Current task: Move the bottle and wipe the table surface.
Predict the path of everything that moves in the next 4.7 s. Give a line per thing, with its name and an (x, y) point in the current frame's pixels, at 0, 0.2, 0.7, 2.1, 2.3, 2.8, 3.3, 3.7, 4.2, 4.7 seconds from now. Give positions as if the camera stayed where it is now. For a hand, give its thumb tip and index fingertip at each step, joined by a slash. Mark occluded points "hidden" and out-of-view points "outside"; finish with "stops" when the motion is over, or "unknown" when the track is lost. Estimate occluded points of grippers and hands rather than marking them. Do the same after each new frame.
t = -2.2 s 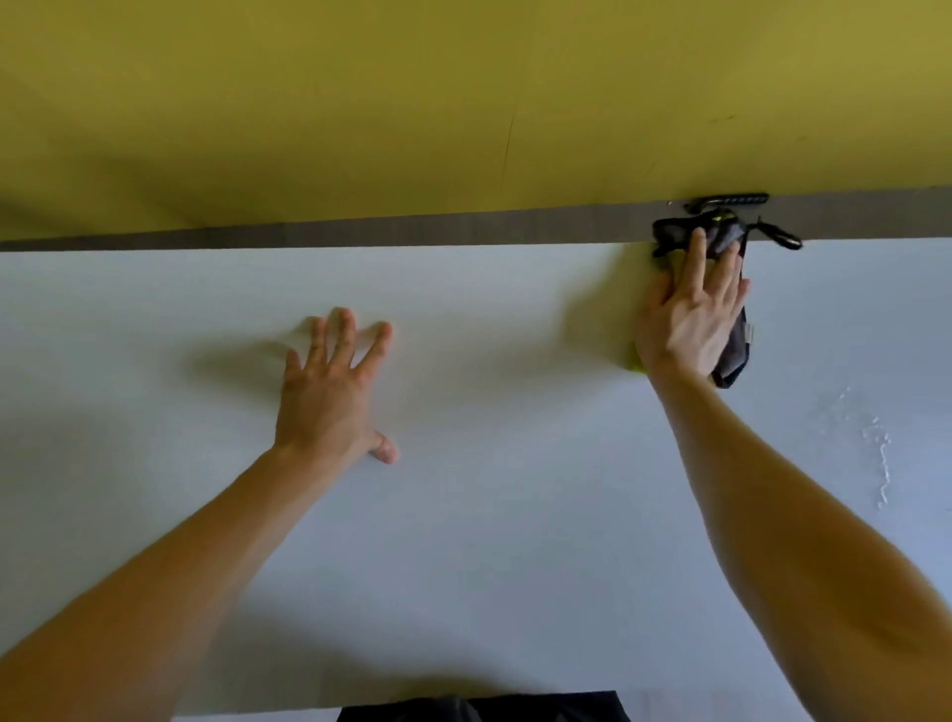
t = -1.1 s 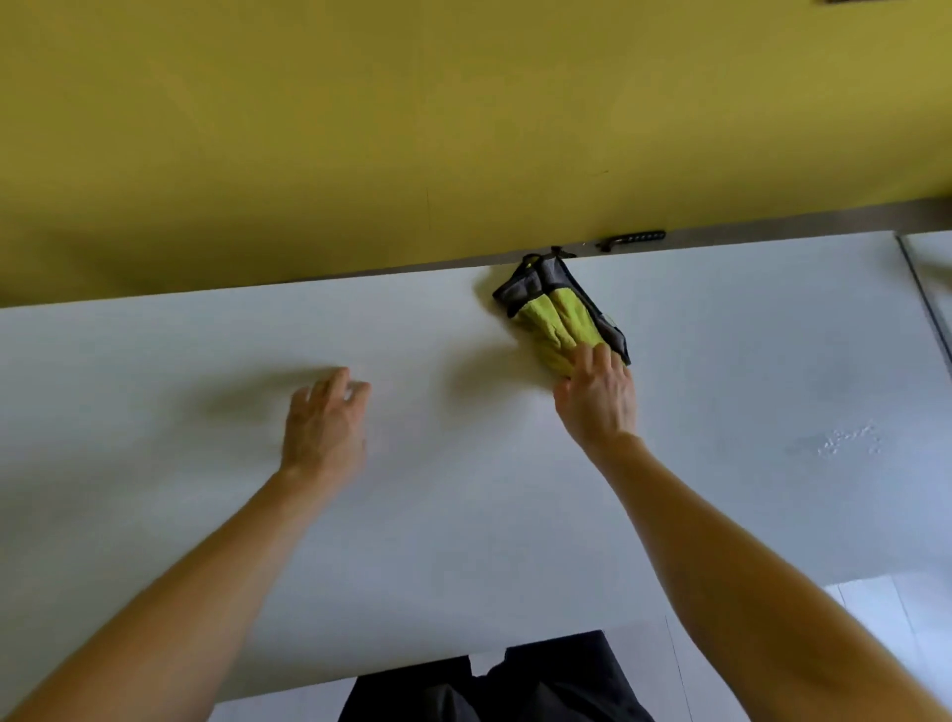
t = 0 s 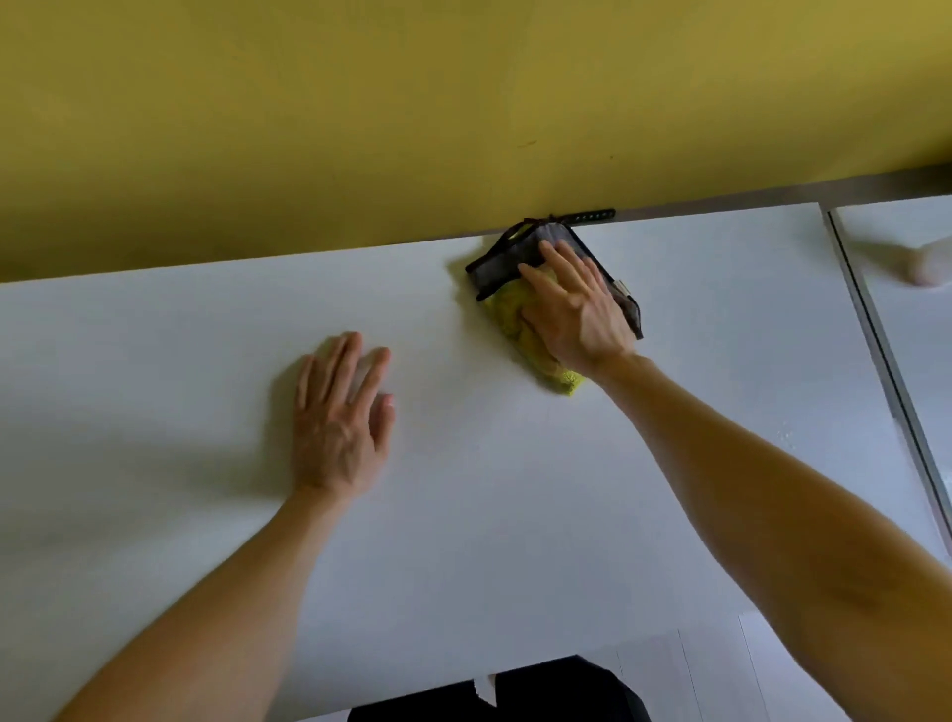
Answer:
yellow and gray cleaning cloth: (547, 298) (536, 306) (498, 307) (571, 332) (485, 415) (456, 478) (404, 565) (484, 559) (597, 579) (693, 526)
left hand: (384, 388)/(381, 345) (383, 388)/(377, 344) (381, 385)/(378, 339) (379, 384)/(375, 341) (377, 385)/(375, 341) (379, 382)/(377, 340) (308, 472)/(339, 443) (296, 524)/(301, 483) (297, 524)/(309, 480) (376, 525)/(373, 477)
right hand: (528, 306)/(529, 266) (500, 321)/(494, 276) (445, 317)/(457, 260) (525, 349)/(534, 297) (453, 441)/(441, 390) (431, 501)/(429, 446) (357, 595)/(370, 531) (432, 579)/(468, 520) (541, 577)/(590, 538) (666, 541)/(694, 497)

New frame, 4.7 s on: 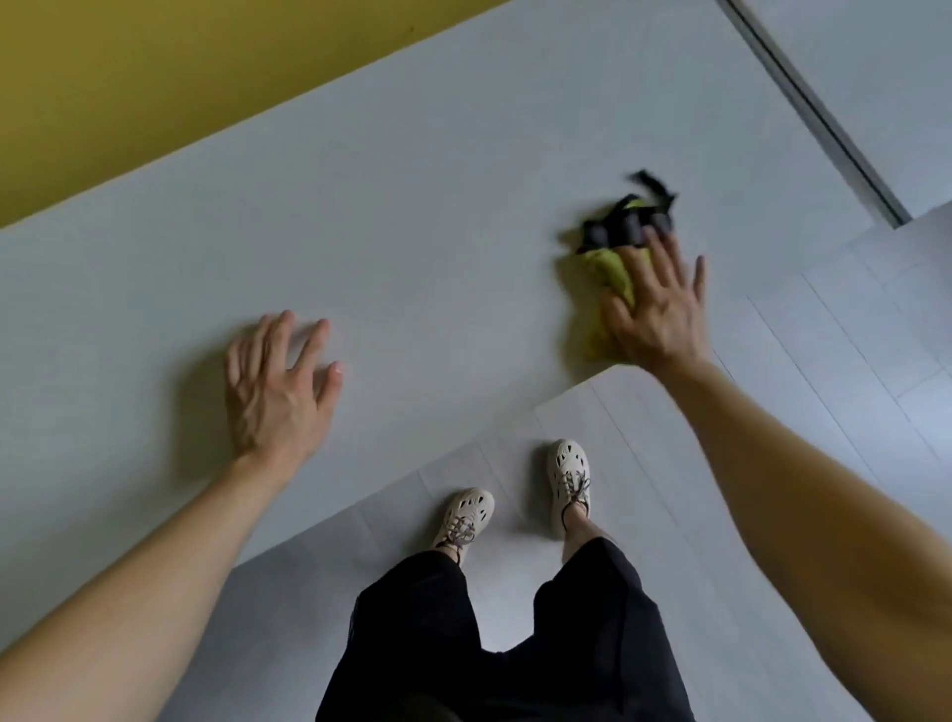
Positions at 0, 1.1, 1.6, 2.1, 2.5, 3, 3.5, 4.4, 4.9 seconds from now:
yellow and gray cleaning cloth: (628, 274) (511, 231) (485, 228) (441, 182) (465, 70) (454, 46) outside (542, 49) (589, 64)
left hand: (331, 359)/(315, 321) (415, 256)/(396, 219) (415, 271)/(382, 228) (415, 266)/(383, 233) (380, 164)/(344, 144) (386, 167)/(349, 147) (388, 168)/(350, 145) (508, 125)/(486, 100) (508, 124)/(485, 100)
right hand: (607, 296)/(622, 249) (514, 252)/(482, 218) (489, 252)/(457, 237) (440, 205)/(403, 186) (432, 95)/(429, 62) (440, 80)/(426, 36) (534, 19)/(543, 0) (534, 75)/(509, 32) (587, 86)/(556, 51)

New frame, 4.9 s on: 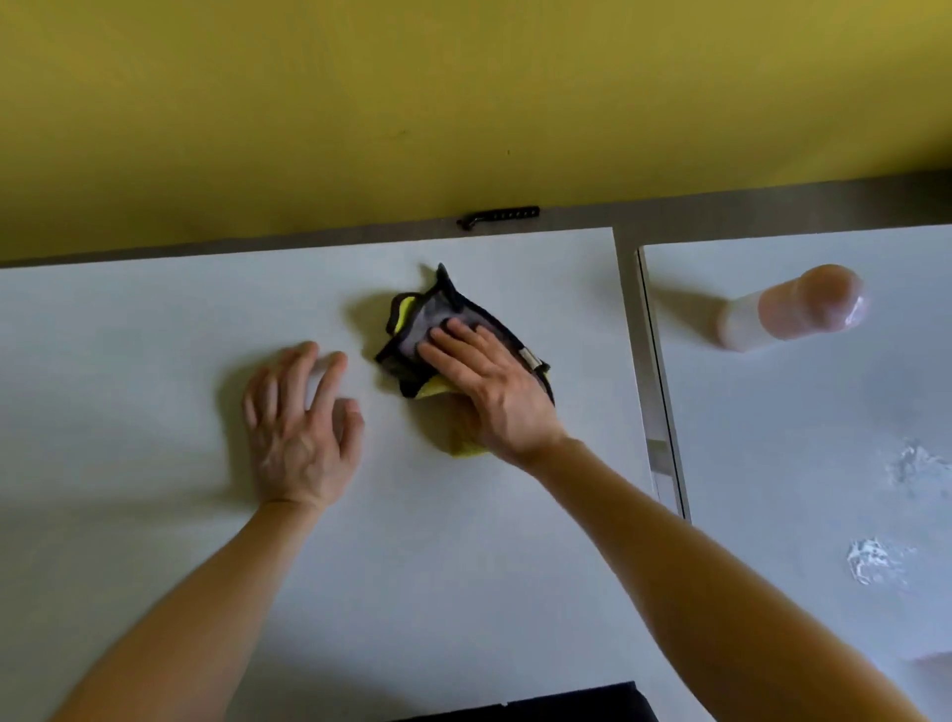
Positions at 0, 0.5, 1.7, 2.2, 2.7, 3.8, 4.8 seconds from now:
yellow and gray cleaning cloth: (458, 360) (513, 390) (534, 390) (374, 587) (305, 602) (370, 599) (591, 590)
left hand: (342, 390)/(331, 349) (343, 392)/(332, 352) (345, 393)/(334, 354) (268, 627)/(219, 497) (260, 658)/(182, 509) (263, 650)/(173, 508) (460, 567)/(444, 438)
right hand: (449, 382)/(424, 336) (497, 415)/(484, 365) (537, 402)/(527, 349) (366, 596)/(335, 551) (285, 620)/(231, 596) (369, 615)/(325, 571) (571, 607)/(587, 548)

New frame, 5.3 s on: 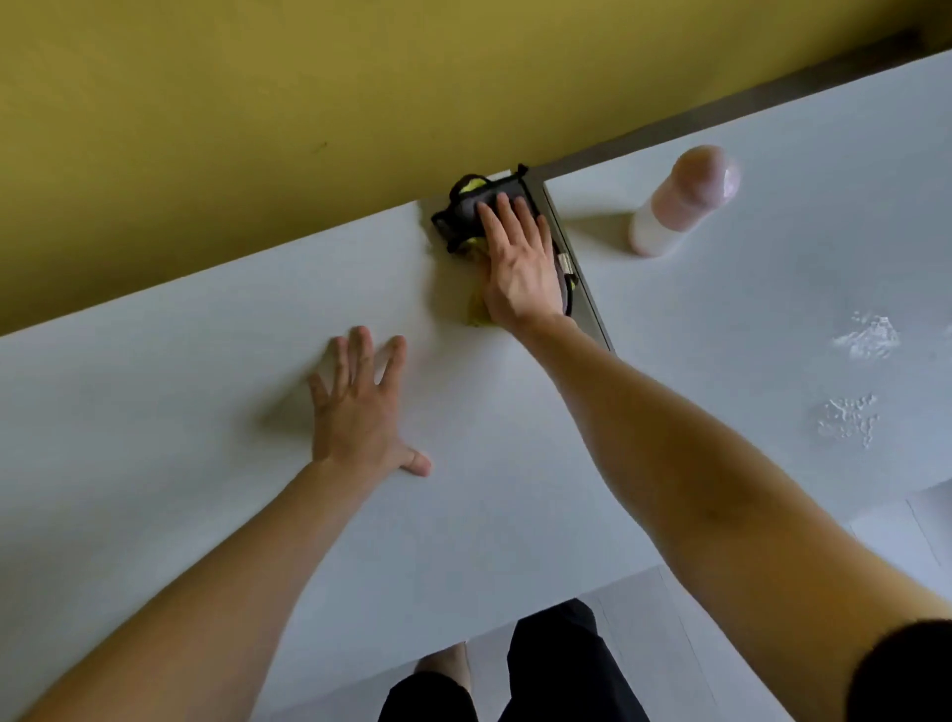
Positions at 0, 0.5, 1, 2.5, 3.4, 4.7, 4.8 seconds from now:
yellow and gray cleaning cloth: (500, 243) (526, 276) (548, 327) (545, 333) (523, 588) (586, 562) (535, 586)
left hand: (440, 461)/(393, 324) (441, 467)/(394, 326) (441, 468)/(393, 328) (436, 463)/(392, 326) (411, 530)/(417, 484) (374, 570)/(401, 525) (374, 571)/(400, 525)
right hand: (495, 254)/(490, 203) (523, 288)/(538, 243) (539, 333)/(560, 294) (533, 341)/(554, 302) (502, 602)/(559, 570) (574, 573)/(638, 571) (512, 599)/(579, 595)

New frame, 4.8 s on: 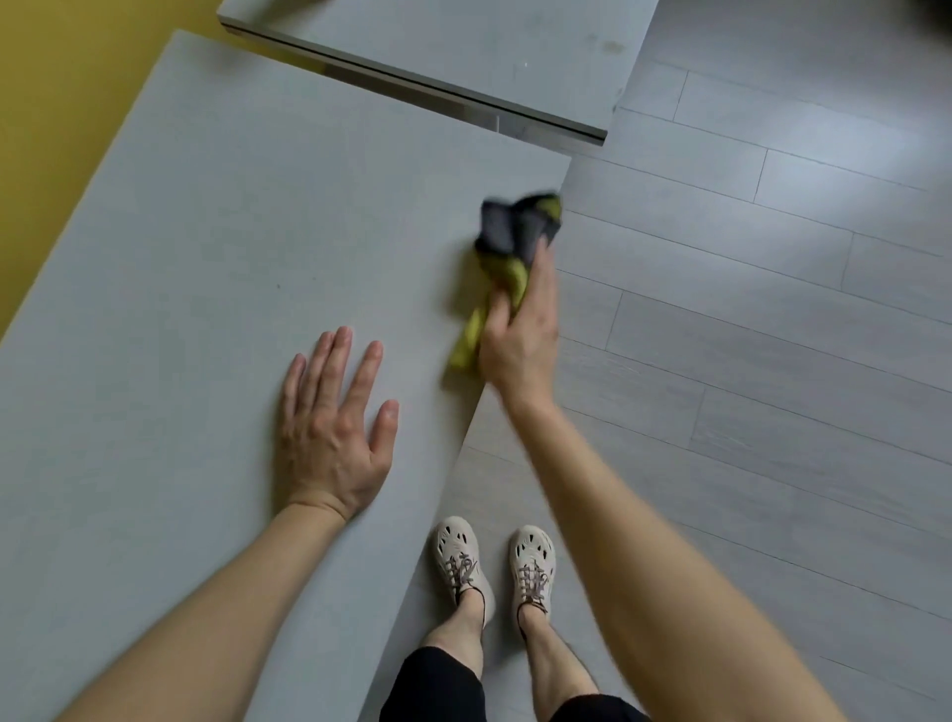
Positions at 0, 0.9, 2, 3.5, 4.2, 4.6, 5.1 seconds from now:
yellow and gray cleaning cloth: (506, 272) (424, 498) outside outside outside outside outside
left hand: (384, 394)/(365, 338) (383, 389)/(362, 349) outside/(252, 706) outside outside outside outside
right hand: (500, 297)/(542, 243) (415, 520)/(446, 442) outside outside outside outside outside

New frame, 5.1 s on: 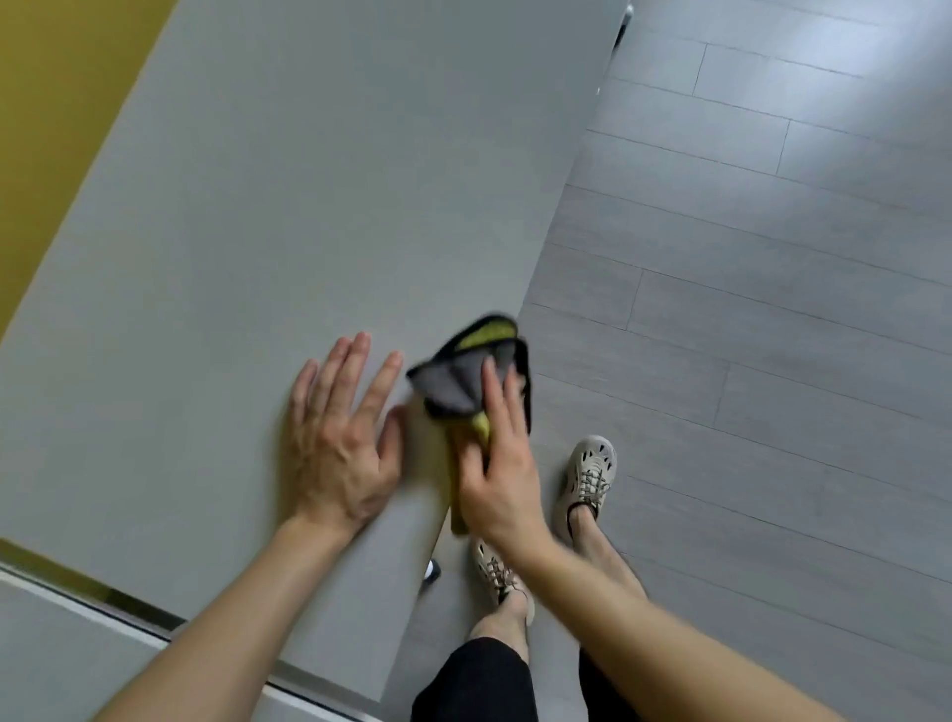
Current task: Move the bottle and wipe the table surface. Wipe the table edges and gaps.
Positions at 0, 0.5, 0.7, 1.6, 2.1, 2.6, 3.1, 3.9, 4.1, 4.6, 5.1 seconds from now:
yellow and gray cleaning cloth: (474, 408) (477, 387) (506, 313) (412, 573) (429, 529) outside (338, 694) (119, 603) (83, 605) outside (26, 596)
left hand: (393, 399)/(391, 348) (396, 395)/(393, 339) (398, 392)/(395, 338) (343, 605)/(329, 502) (336, 634)/(297, 509) (338, 627)/(298, 508) outside/(341, 599) (37, 661)/outside (101, 686)/(9, 702) outside (56, 588)/outside
right hand: (462, 429)/(483, 349) (469, 404)/(500, 335) (490, 328)/(519, 266) (409, 600)/(433, 516) (422, 558)/(446, 486) outside/(462, 686) (310, 685)/(329, 654) (181, 555)/(180, 497) (83, 513)/(3, 484) outside (137, 417)/(112, 376)

